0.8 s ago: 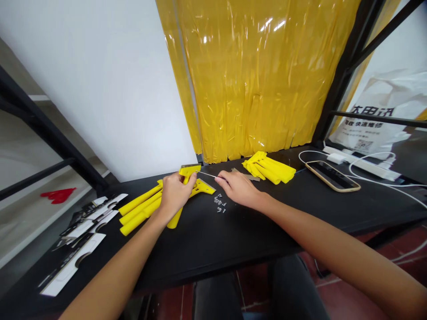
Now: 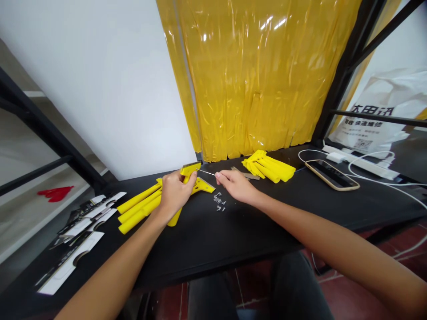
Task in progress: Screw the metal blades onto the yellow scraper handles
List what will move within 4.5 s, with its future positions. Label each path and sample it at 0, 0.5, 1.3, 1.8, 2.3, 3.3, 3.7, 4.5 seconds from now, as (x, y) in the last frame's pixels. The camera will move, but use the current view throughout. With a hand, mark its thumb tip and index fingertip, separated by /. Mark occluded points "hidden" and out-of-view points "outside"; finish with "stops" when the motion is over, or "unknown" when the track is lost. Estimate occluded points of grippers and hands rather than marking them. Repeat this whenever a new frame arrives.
small screwdriver: (215, 175) (216, 178) (220, 194) (219, 193) (221, 192) (223, 182) stops
yellow scraper with blade: (182, 193) (181, 192) (185, 197) (185, 195) (184, 194) (191, 192) (193, 194) (194, 195)
left hand: (195, 173)/(189, 186) (196, 173)/(193, 184) (202, 180)/(200, 180) (202, 182)/(203, 179) (200, 181)/(199, 177) (203, 188)/(212, 185) (207, 190)/(214, 187) (208, 190)/(215, 187)
right hand: (216, 174)/(220, 186) (217, 179)/(222, 187) (217, 201)/(219, 201) (214, 203)/(217, 200) (221, 198)/(219, 200) (214, 188)/(213, 188) (215, 192)/(217, 192) (213, 192)/(223, 183)

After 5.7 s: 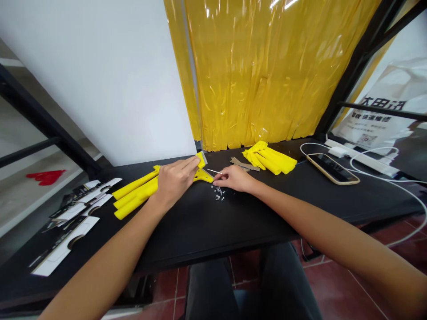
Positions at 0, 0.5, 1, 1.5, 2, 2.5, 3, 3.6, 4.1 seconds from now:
small screwdriver: (220, 173) (219, 170) (225, 161) (222, 161) (222, 152) (218, 164) (219, 163) (221, 161) (221, 159)
yellow scraper with blade: (183, 174) (181, 176) (194, 187) (195, 189) (196, 187) (190, 183) (190, 183) (187, 182) (186, 181)
left hand: (194, 166)/(202, 160) (198, 163)/(199, 161) (213, 167)/(209, 169) (214, 172)/(213, 173) (212, 167)/(209, 167) (203, 161)/(202, 162) (202, 163)/(202, 163) (196, 161)/(196, 164) (195, 160)/(195, 163)
right hand: (215, 184)/(214, 182) (218, 181)/(216, 181) (213, 167)/(215, 167) (213, 169)/(217, 171) (220, 157)/(214, 158) (218, 167)/(208, 162) (220, 165)/(212, 160) (218, 163)/(218, 161) (220, 163)/(219, 159)

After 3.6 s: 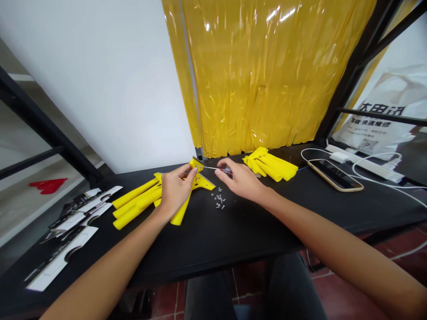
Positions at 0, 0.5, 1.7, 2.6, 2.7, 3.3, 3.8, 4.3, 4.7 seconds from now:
small screwdriver: (222, 169) (221, 167) (216, 172) (216, 169) (218, 168) (216, 170) (215, 172) (216, 173) (212, 174)
yellow scraper with blade: (187, 191) (185, 190) (181, 189) (178, 188) (178, 187) (179, 187) (177, 181) (167, 180) (167, 184)
left hand: (196, 169)/(197, 172) (196, 169)/(196, 171) (196, 170)/(195, 168) (194, 167)/(191, 168) (194, 168)/(192, 168) (194, 168)/(191, 170) (193, 169)/(192, 166) stops
right hand: (218, 171)/(218, 169) (220, 171)/(219, 167) (219, 169)/(219, 179) (216, 170)/(218, 174) (216, 171)/(221, 173) (218, 169)/(219, 178) (217, 172)/(220, 181) (214, 177)/(217, 182) (212, 176)/(220, 186)

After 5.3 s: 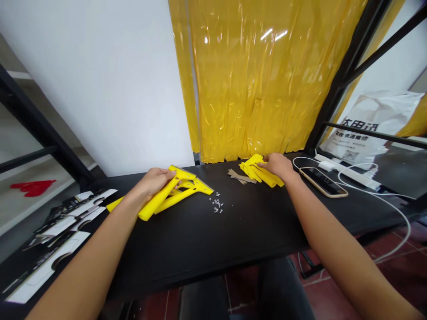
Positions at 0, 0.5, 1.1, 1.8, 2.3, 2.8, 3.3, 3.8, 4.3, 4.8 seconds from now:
small screwdriver: hidden hidden hidden hidden hidden (221, 177) (213, 180) (214, 183) (239, 167) (233, 175)
yellow scraper with blade: (164, 191) (155, 192) (169, 194) stops
yellow scraper handle: (269, 172) (268, 170) (232, 165) (185, 190) (187, 196) (181, 205) (184, 213) (186, 214) (176, 207) (176, 206)
metal scraper blade: hidden hidden hidden hidden (237, 176) (216, 190) (213, 195) (213, 196) (201, 184) (198, 182)
left hand: (182, 174)/(178, 180) (172, 184)/(168, 178) (176, 172)/(171, 175) (196, 170)/(194, 174) (206, 183)/(205, 186) (210, 192)/(199, 199) (218, 201)/(203, 214) (219, 199)/(205, 211) (206, 186)/(198, 201) (204, 185)/(199, 194)
right hand: (258, 164)/(264, 162) (259, 165)/(266, 164) (232, 159)/(230, 166) (235, 169)/(239, 174) (240, 179)/(243, 180) (214, 183)/(218, 185) (208, 188)/(216, 190) (207, 191)/(217, 191) (235, 169)/(237, 174) (234, 187)/(232, 186)

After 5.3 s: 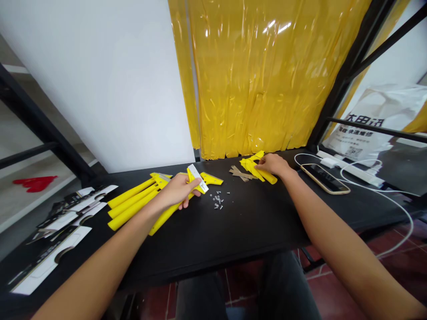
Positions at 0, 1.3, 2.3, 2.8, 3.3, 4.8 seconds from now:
small screwdriver: hidden (220, 175) (219, 182) (218, 180) (219, 181) (231, 167)
yellow scraper handle: (175, 202) (183, 207) (183, 206) (183, 205) (184, 206) (176, 186)
metal scraper blade: (198, 179) (208, 185) (213, 187) (213, 187) (214, 187) (196, 162)
yellow clamp plate: (254, 165) (213, 184) (208, 190) (208, 189) (209, 189) (195, 167)
left hand: (205, 181)/(201, 190) (211, 188)/(212, 195) (216, 195)/(213, 202) (213, 193)/(208, 207) (213, 193)/(203, 206) (196, 171)/(192, 178)
right hand: (257, 168)/(261, 167) (212, 184)/(213, 185) (210, 193)/(214, 190) (210, 189)/(214, 187) (211, 189)/(215, 189) (226, 174)/(228, 180)

